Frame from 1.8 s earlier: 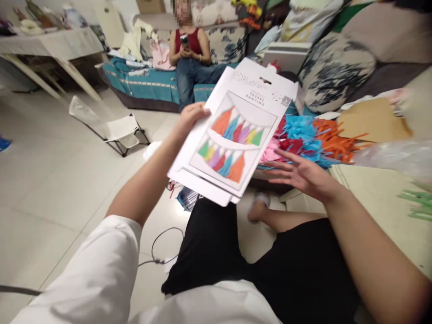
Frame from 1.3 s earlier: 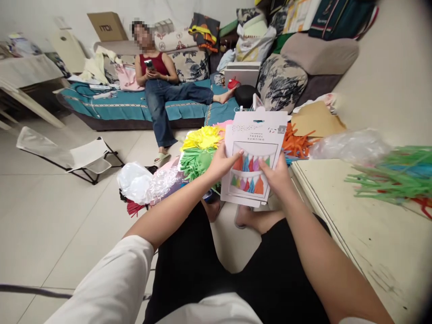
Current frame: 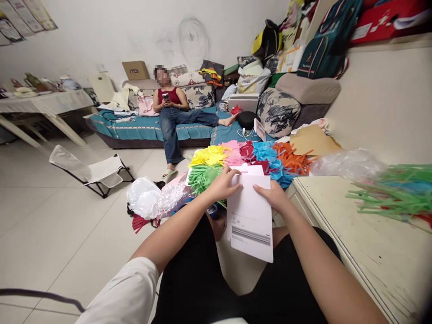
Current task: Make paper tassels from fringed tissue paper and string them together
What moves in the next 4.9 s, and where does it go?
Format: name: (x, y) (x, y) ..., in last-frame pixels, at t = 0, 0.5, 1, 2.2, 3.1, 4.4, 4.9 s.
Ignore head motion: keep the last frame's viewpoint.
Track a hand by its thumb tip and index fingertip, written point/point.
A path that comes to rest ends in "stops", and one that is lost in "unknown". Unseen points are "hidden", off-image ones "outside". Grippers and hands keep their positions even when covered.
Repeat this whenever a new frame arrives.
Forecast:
white tassel bunting packaging box: (250, 212) (244, 212) (240, 206) (243, 191) (248, 188) (250, 196) (250, 199)
left hand: (241, 185)/(241, 176) (234, 185)/(232, 183) (235, 178)/(231, 173) (244, 190)/(231, 176) (247, 186)/(243, 175) (253, 190)/(250, 180) (250, 191)/(254, 184)
right hand: (250, 184)/(251, 180) (254, 186)/(255, 190) (259, 186)/(264, 188) (269, 179)/(274, 182) (265, 180)/(272, 180) (259, 176)/(267, 180) (258, 176)/(265, 179)

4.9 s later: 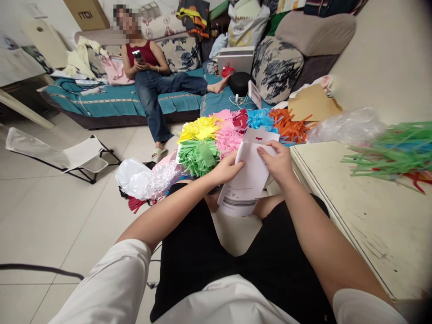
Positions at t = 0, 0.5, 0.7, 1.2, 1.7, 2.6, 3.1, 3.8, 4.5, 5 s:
white tassel bunting packaging box: (246, 172) (243, 163) (240, 164) (250, 149) (246, 138) (239, 170) (238, 168) (242, 166) (241, 167) (242, 182)
left hand: (246, 163)/(250, 155) (231, 143)/(228, 139) (233, 143)/(230, 140) (239, 157)/(234, 150) (232, 146)/(230, 148) (229, 137)/(223, 148) (228, 135)/(216, 144) (230, 136)/(220, 142) (229, 140)/(221, 139) (232, 144)/(223, 140)
right hand: (254, 146)/(262, 149) (260, 147)/(246, 155) (249, 151)/(244, 154) (263, 142)/(260, 145) (261, 147)/(257, 150) (254, 146)/(265, 142) (256, 144)/(266, 147) (263, 141)/(269, 147) (259, 147)/(267, 144) (259, 147)/(267, 143)

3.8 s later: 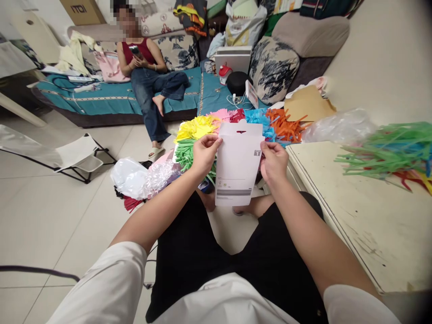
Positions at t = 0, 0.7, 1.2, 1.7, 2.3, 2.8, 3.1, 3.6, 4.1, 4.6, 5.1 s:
white tassel bunting packaging box: (238, 165) (237, 166) (239, 181) (239, 196) (233, 185) (233, 189) (233, 187) (232, 187) (233, 191) (236, 182) (234, 181)
left hand: (227, 135)/(217, 141) (225, 139)/(218, 138) (228, 143)/(220, 139) (220, 148)/(222, 149) (232, 154)/(230, 149) (236, 158)/(234, 149) (236, 155)/(233, 149) (234, 157)/(237, 153) (235, 156)/(236, 149) (240, 165)/(238, 157) (239, 167)/(236, 161)
right hand: (260, 141)/(265, 146) (256, 146)/(263, 144) (256, 146)/(263, 142) (258, 153)/(259, 152) (240, 161)/(239, 150) (243, 160)/(239, 150) (243, 159)/(239, 149) (242, 159)/(237, 150) (238, 157)/(238, 151) (246, 150)/(248, 145) (243, 156)/(246, 152)

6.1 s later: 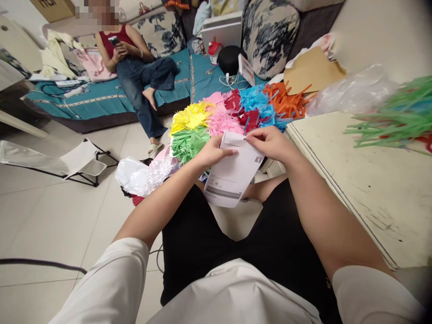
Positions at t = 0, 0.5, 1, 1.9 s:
white tassel bunting packaging box: (232, 170) (233, 171) (234, 170) (236, 182)
left hand: (239, 153)/(237, 143) (236, 139)/(225, 141) (230, 136)/(221, 139) (221, 156)/(228, 156)

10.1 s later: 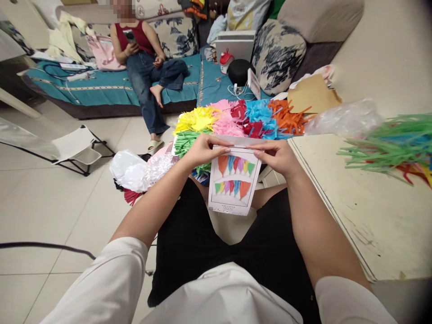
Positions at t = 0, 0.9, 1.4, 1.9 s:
white tassel bunting packaging box: (234, 176) (236, 186) (237, 177) (233, 174)
left hand: (235, 151)/(232, 146) (232, 141)/(231, 136) (233, 140)/(228, 142) (234, 145)/(230, 140)
right hand: (249, 154)/(246, 150) (247, 144)/(247, 139) (250, 142)/(246, 144) (246, 144)/(246, 142)

